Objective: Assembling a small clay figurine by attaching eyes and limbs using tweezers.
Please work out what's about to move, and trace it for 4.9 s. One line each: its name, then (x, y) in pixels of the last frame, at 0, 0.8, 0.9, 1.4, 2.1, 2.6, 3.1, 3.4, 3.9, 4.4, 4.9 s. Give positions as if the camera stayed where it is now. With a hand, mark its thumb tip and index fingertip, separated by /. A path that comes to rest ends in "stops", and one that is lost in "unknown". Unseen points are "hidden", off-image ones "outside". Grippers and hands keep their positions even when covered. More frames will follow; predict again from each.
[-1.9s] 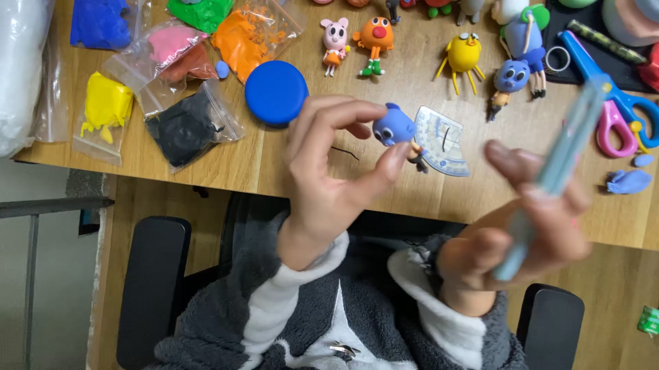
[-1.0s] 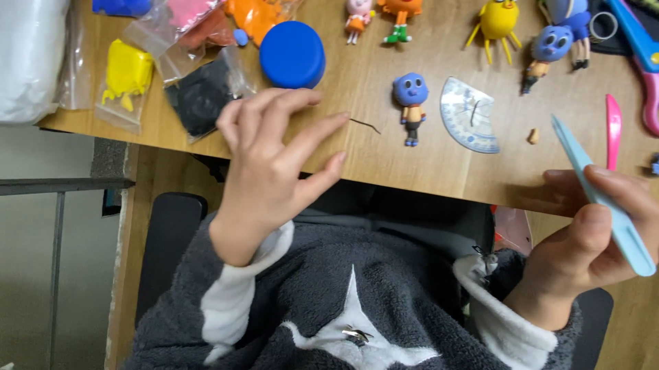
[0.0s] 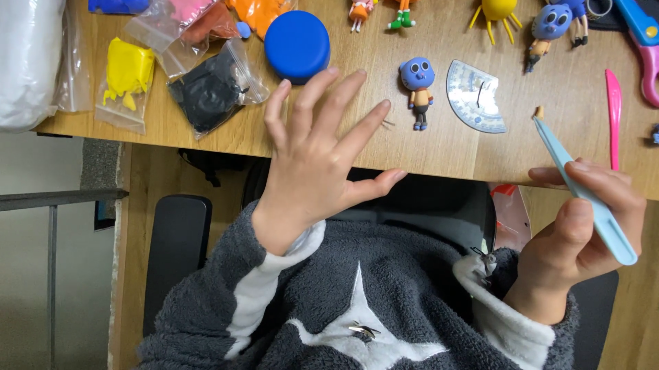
light blue plastic tweezers: (584, 191) (553, 171) (531, 182) (497, 159) (553, 193) (592, 149) (497, 167) (497, 155) (494, 174) (496, 198) (625, 153)
clear plastic protractor piece: (474, 98) (474, 98) (474, 98) (474, 98) (498, 150) (509, 131) (486, 134) (487, 123) (483, 139) (482, 165) (540, 146)
thin black clay strip, kinked: (389, 123) (373, 115) (374, 115) (364, 125) (383, 123) stops
thin black clay strip, fine: (480, 94) (480, 94) (480, 94) (480, 94) (501, 149) hidden hidden hidden hidden hidden (516, 143)
left hand: (408, 170)/(385, 108) (371, 137)/(367, 119) (371, 135)/(367, 122) (372, 131)/(367, 113) (425, 154)/(417, 130) (462, 156)/(464, 131) (430, 149)/(430, 130) (428, 150)/(428, 131) (434, 154)/(436, 140) (433, 161)/(436, 146) (456, 167)/(457, 130)
right hand: (581, 205)/(577, 172) (529, 181)/(530, 160) (516, 203)/(512, 160) (483, 178)/(479, 152) (511, 184)/(524, 191) (550, 160)/(564, 153) (478, 173)/(473, 169) (480, 163)/(475, 155) (476, 180)/(471, 174) (490, 203)/(472, 200) (576, 145)/(612, 150)

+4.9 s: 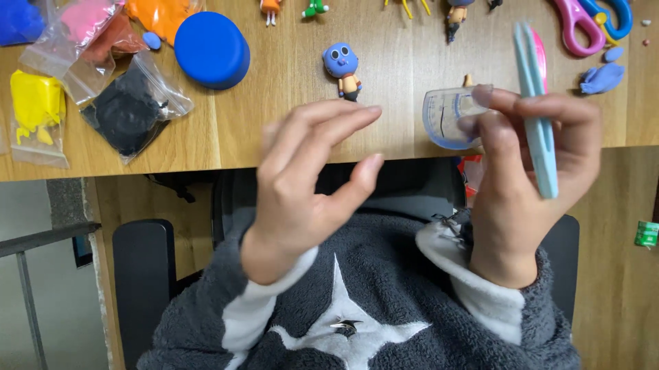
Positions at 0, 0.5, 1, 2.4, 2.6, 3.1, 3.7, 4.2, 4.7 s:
light blue plastic tweezers: (536, 111) (543, 115) (553, 113) (528, 108) (528, 108) (532, 111) (559, 116) (533, 124) (526, 126)
clear plastic protractor piece: (455, 117) (446, 111) (459, 69) (457, 73) (456, 75) (456, 78) (415, 81) (292, 93) (292, 93)
thin black clay strip, fine: (443, 116) (425, 111) (441, 70) (441, 77) (440, 78) (440, 81) (358, 82) (285, 83) hidden
left hand: (377, 152)/(372, 114) (417, 127)/(422, 84) (431, 83)/(438, 48) (433, 87)/(438, 56) (432, 90)/(434, 59) (432, 91)/(434, 62) (387, 91)/(385, 41) (253, 59)/(267, 3) (351, 67)/(345, 33)
right hand: (493, 110)/(525, 110) (522, 109)/(536, 99) (542, 107)/(536, 94) (515, 96)/(515, 95) (516, 96)/(515, 95) (520, 96)/(515, 99) (547, 111)/(552, 102) (524, 118)/(526, 108) (515, 121)/(518, 111)

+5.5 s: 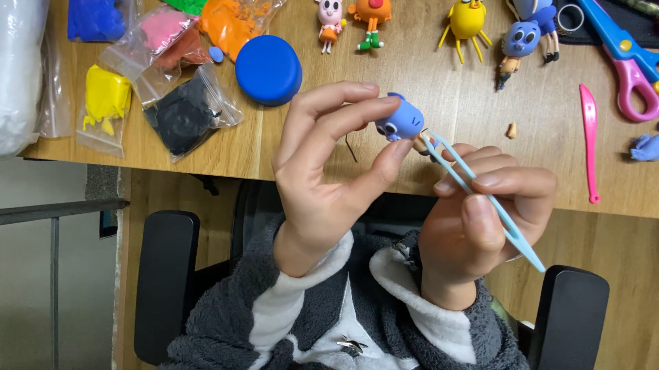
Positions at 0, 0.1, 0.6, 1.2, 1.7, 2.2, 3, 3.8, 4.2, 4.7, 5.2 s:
blue-headed clay cat figurine: (411, 127) (410, 129) (409, 130) (408, 128) (398, 143) (405, 146) (427, 141) (421, 118) stops
light blue plastic tweezers: (484, 199) (479, 203) (472, 204) (488, 202) (440, 205) (475, 208) (469, 232) (557, 198) (478, 237) (437, 201) (461, 190)
clear plastic protractor piece: (326, 127) (326, 127) (326, 127) (326, 127) (326, 127) (326, 127) (326, 127) (326, 127) (326, 127) (315, 104) (311, 104)
thin black clay strip, fine: (327, 116) (327, 116) (327, 116) (327, 116) (327, 116) (327, 116) (327, 116) (327, 116) (327, 116) (324, 102) (318, 103)
left hand: (403, 135)/(388, 103) (403, 137)/(388, 104) (401, 139)/(381, 116) (398, 139)/(378, 111) (397, 152)/(389, 115) (403, 153)/(404, 116) (423, 154)/(427, 114) (337, 137)/(338, 94) (308, 164)/(310, 130) (296, 130)/(314, 113) (305, 132)/(311, 122)
right hand: (477, 200)/(486, 190) (471, 200)/(483, 190) (464, 203)/(478, 193) (484, 200)/(496, 187) (407, 252)/(430, 189) (431, 258)/(480, 182) (422, 263)/(475, 199) (540, 199)/(549, 164) (475, 253)/(474, 211) (420, 191)/(433, 173) (443, 176)/(453, 167)

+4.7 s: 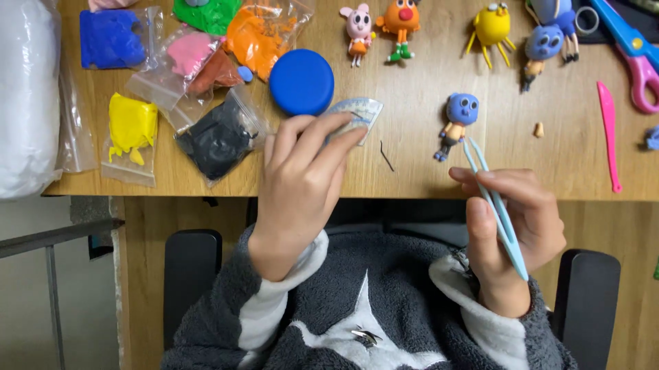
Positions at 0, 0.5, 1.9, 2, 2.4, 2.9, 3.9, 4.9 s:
light blue plastic tweezers: (495, 208) (516, 195) (525, 202) stops
clear plastic protractor piece: (355, 119) (353, 120) (335, 183) (335, 177) (336, 149) (345, 145) (331, 145) (339, 146)
thin black clay strip, fine: (355, 114) (352, 116) (337, 179) hidden hidden hidden hidden hidden
left hand: (342, 148)/(362, 131) (355, 150)/(362, 140) (327, 207)/(329, 206) (312, 187)/(314, 180) (338, 180)/(325, 151) (383, 212)/(348, 157) (370, 208)/(333, 156) (373, 208)/(339, 157)
right hand: (480, 200)/(485, 181) (499, 183)/(503, 173) (510, 192)/(504, 176) (512, 191)/(505, 174) (513, 186)/(506, 170) (517, 188)/(511, 169) (516, 191)/(509, 170) (512, 191)/(507, 171)

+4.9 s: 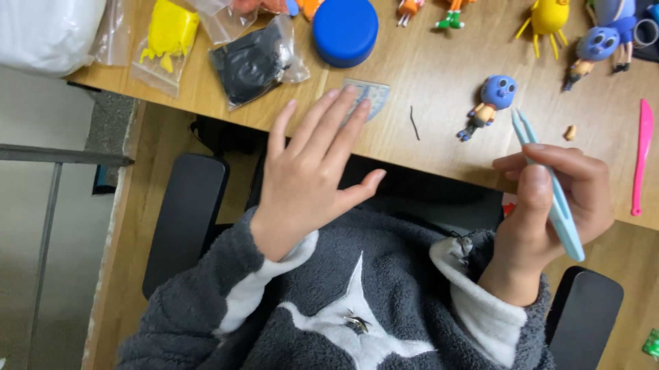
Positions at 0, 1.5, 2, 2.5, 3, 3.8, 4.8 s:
light blue plastic tweezers: (549, 185) (546, 183) (546, 184) (545, 184) (546, 184) (546, 185) (347, 144)
clear plastic protractor piece: (368, 100) (381, 112) (319, 112) (323, 97) (375, 108) (272, 102) (265, 67)
left hand: (386, 168)/(366, 104) (395, 171)/(391, 126) (326, 148)/(327, 123) (318, 128)/(318, 97) (377, 160)/(376, 116) (256, 135)/(255, 106) (258, 80)/(253, 65)
right hand: (537, 166)/(534, 154) (536, 165)/(530, 153) (537, 166)/(531, 152) (537, 166)/(531, 154) (538, 168)/(534, 155) (536, 173)/(535, 155) (324, 122)/(334, 128)

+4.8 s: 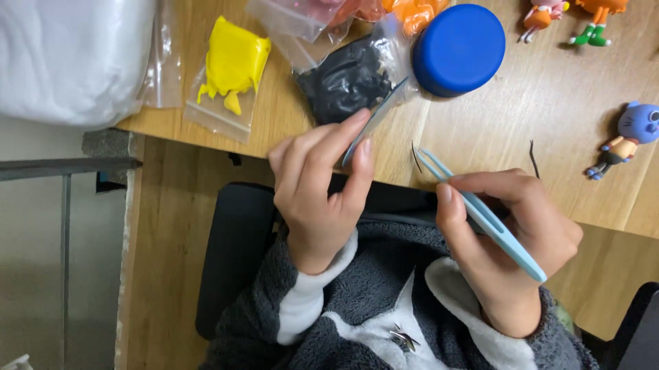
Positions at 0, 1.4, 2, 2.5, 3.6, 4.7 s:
light blue plastic tweezers: (481, 214) (469, 239) outside hidden outside outside
clear plastic protractor piece: (375, 121) (376, 118) outside hidden outside outside
thin black clay strip, fine: (416, 157) (417, 155) outside outside outside outside
left hand: (363, 135)/(361, 120) (367, 136)/(359, 121) outside unknown
right hand: (444, 182)/(457, 189) (437, 210)/(459, 226) outside unknown

